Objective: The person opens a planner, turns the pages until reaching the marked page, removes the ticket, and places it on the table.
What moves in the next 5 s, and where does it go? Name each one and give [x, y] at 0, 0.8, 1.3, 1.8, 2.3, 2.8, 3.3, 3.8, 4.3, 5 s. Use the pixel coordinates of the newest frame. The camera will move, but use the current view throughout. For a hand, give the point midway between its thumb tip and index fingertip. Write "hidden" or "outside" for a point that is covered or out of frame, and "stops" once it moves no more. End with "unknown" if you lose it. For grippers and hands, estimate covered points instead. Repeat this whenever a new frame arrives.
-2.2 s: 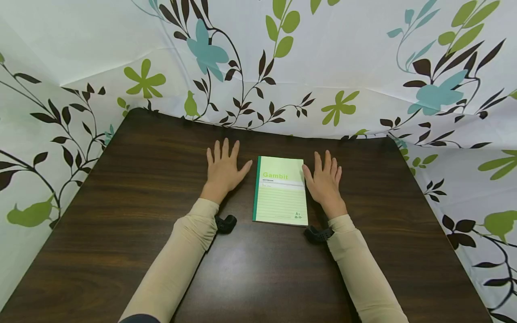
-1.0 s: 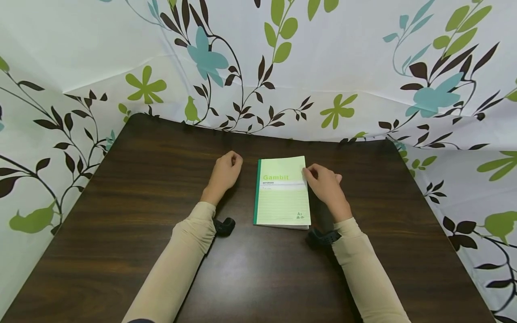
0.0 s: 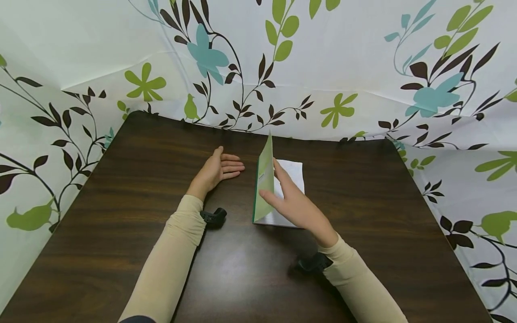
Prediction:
green-covered notebook planner: [271, 190] [261, 187] [256, 186] stops
left hand: [228, 152] [219, 149] [221, 158] [220, 163] [219, 159] [219, 161] [214, 161] [212, 161] [211, 160] [209, 157]
right hand: [263, 172] [237, 199] [235, 208] [244, 201] [279, 181] [286, 178] [288, 175] [291, 166] [264, 183] [240, 196]

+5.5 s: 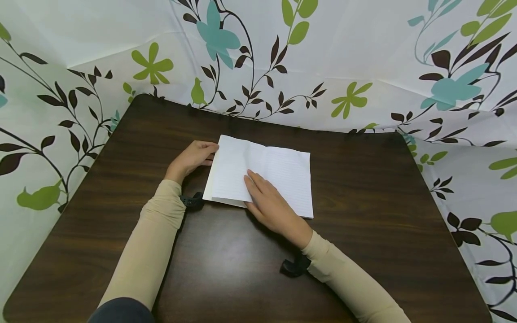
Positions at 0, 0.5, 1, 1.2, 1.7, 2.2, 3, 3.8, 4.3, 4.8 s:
right hand: [243, 190] [239, 194] [238, 196] [238, 197] [276, 171] [303, 165] [304, 163] [308, 160] [308, 159] [300, 158]

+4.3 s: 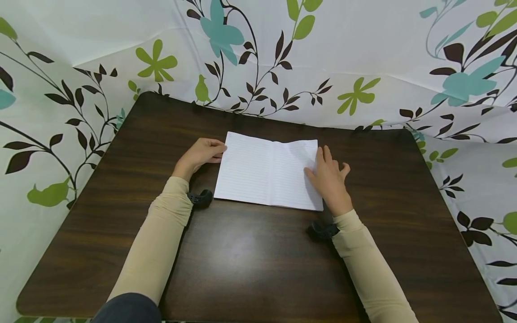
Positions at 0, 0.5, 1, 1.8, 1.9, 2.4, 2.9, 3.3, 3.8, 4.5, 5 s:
right hand: [313, 157] [305, 156] [279, 175] [253, 184] [252, 185] [245, 191] [244, 192] [268, 172] [304, 165] stops

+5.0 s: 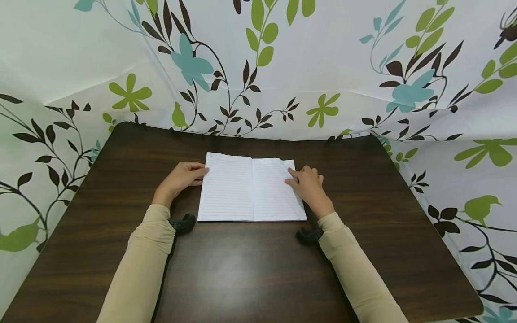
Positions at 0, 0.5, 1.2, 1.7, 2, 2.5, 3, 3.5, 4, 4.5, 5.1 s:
pink paper ticket: hidden hidden [263, 188] [263, 188] [263, 188] [263, 188] [263, 188] [263, 188] [263, 188] [272, 190] [274, 188]
right hand: [285, 175] [291, 173] [270, 186] [253, 192] [239, 199] [230, 208] [224, 215] [226, 212] [255, 182] [283, 179] [283, 183]

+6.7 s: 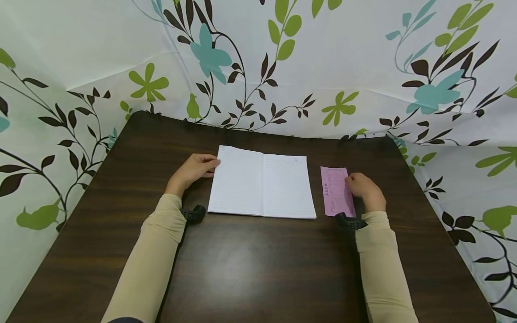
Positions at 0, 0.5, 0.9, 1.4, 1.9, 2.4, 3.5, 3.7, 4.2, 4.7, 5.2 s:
green-covered notebook planner: [263, 184] [263, 184] [263, 184] [263, 184] [263, 184] [263, 184] [262, 183] [262, 183] [262, 183] [264, 180] [287, 184]
left hand: [217, 161] [216, 161] [216, 161] [216, 161] [216, 161] [217, 161] [217, 159] [216, 159] [216, 159] [234, 143] [289, 147]
right hand: [349, 182] [345, 178] [307, 176] [306, 177] [307, 174] stops

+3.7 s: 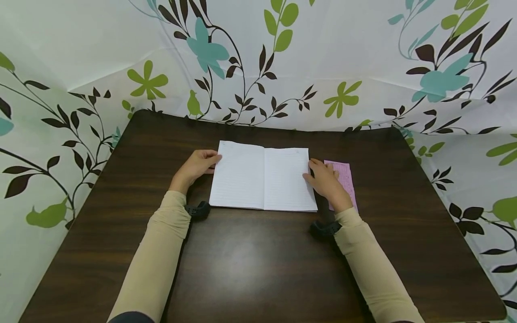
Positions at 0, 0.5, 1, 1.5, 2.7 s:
green-covered notebook planner: [264, 179] [264, 178] [265, 175] [289, 179] [288, 177]
left hand: [218, 155] [217, 155] [234, 139] [289, 142] [306, 154]
right hand: [305, 167] [306, 166] [306, 166] [307, 165] [319, 155]

